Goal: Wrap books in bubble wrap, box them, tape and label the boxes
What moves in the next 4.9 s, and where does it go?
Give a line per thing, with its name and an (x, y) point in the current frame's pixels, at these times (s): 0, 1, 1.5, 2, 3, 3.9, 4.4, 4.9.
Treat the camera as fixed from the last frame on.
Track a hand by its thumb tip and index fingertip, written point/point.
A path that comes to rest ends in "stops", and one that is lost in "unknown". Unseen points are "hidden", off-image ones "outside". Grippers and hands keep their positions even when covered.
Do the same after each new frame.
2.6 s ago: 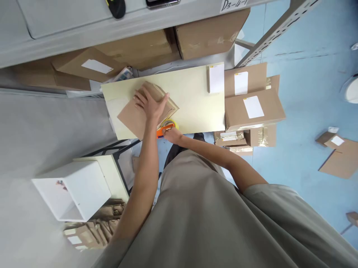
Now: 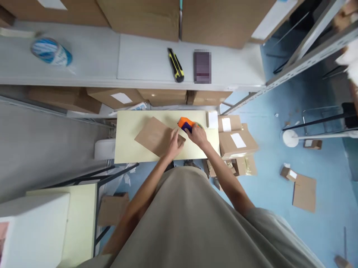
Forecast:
brown cardboard box: (159, 138) (158, 141) (161, 138) (176, 133) (181, 126) stops
orange and blue tape dispenser: (186, 125) (144, 67) stops
white adhesive label: hidden hidden hidden hidden hidden (214, 119) (218, 131) (219, 140)
left hand: (184, 143)/(181, 129) (147, 128)/(143, 117) (147, 125)/(150, 129) (156, 131)/(160, 134) (169, 143)/(163, 134) (198, 131)/(198, 121) (210, 134)/(212, 126) (214, 135)/(213, 128)
right hand: (187, 129)/(193, 127) (157, 88)/(164, 75) unknown

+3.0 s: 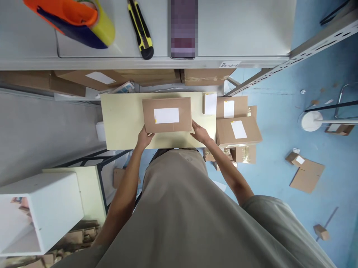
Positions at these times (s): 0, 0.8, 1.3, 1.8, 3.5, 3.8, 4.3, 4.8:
white adhesive label: hidden (211, 104) (214, 120) (214, 131) (124, 130) (113, 136) (131, 129) (134, 129)
left hand: (155, 133)/(150, 122) (185, 123)/(186, 110) (204, 123)/(208, 113) (209, 124)/(209, 116) (117, 136)/(124, 135) (113, 139)/(119, 137) (98, 126)/(98, 129) unknown
right hand: (193, 132)/(191, 118) (211, 99)/(209, 97) (214, 130)/(212, 132) (215, 137)/(212, 139) (125, 129)/(129, 125) (104, 139)/(111, 136) (137, 132)/(142, 136) (139, 133)/(145, 137)

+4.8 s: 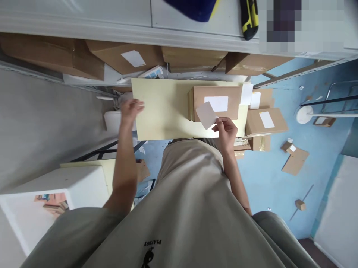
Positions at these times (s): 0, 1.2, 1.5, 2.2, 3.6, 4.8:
brown cardboard box: (215, 103) (215, 103) (215, 103) (215, 103) (215, 103) (222, 108)
white adhesive label: (206, 115) (225, 118) (218, 121) (216, 103) (214, 103) (218, 105)
right hand: (218, 118)/(216, 122) (233, 112)/(227, 114) (238, 125)/(232, 127) (229, 100)/(226, 104) (225, 102)/(226, 98) (236, 125)/(236, 115)

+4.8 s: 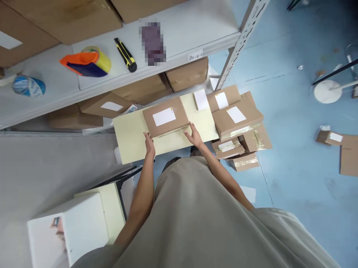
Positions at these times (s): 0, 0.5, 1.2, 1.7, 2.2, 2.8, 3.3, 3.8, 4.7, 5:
brown cardboard box: (166, 118) (177, 166) (244, 195) (270, 187) (265, 183) (217, 206) hidden hidden hidden hidden
small pink book: hidden hidden hidden hidden hidden hidden hidden (49, 238) (57, 233) (47, 242)
left hand: (142, 133)/(147, 131) (156, 164)/(156, 157) (227, 193)/(225, 190) (262, 194)/(258, 191) (241, 184)/(237, 182) (158, 204)/(162, 194) (83, 256)/(93, 240) (50, 247)/(54, 242) (57, 238)/(62, 231) (44, 247)/(49, 241)
right hand: (183, 129)/(190, 120) (198, 170)/(206, 149) (262, 198)/(264, 189) (282, 185)/(285, 181) (262, 178)/(261, 171) (185, 178)/(187, 169) (104, 211)/(105, 204) (44, 238)/(43, 239) (57, 231)/(59, 232) (47, 239)/(50, 241)

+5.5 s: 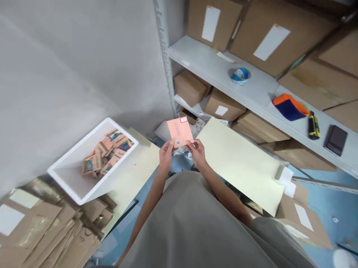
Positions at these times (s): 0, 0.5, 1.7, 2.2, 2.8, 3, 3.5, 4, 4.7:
small pink book: (180, 132) (239, 139) (246, 144) (245, 140) (256, 148) (263, 149) (265, 144) (239, 143) (234, 152)
left hand: (173, 142)/(175, 139) (239, 150)/(236, 147) (239, 146)/(234, 143) (241, 146)/(235, 144) (253, 149)/(247, 147) (261, 152)/(255, 151) (261, 157)/(256, 150) (235, 148)/(230, 145) (229, 152)/(225, 146)
right hand: (188, 142)/(190, 144) (239, 146)/(234, 145) (257, 147)/(248, 151) (254, 149)/(248, 144) (269, 155)/(256, 158) (274, 156)/(260, 157) (265, 152)/(257, 148) (253, 148)/(245, 145) (246, 157)/(238, 151)

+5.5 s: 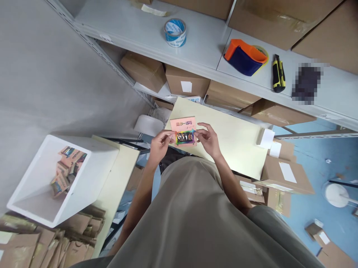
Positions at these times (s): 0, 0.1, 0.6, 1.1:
small pink book: (183, 132) (185, 133) (186, 132) (187, 120)
left hand: (173, 136)/(174, 136) (174, 137)/(176, 134) (176, 131)/(176, 138) (181, 124)/(179, 124)
right hand: (196, 133)/(194, 127) (198, 132)/(195, 128) (199, 131)/(195, 137) (191, 121)/(192, 122)

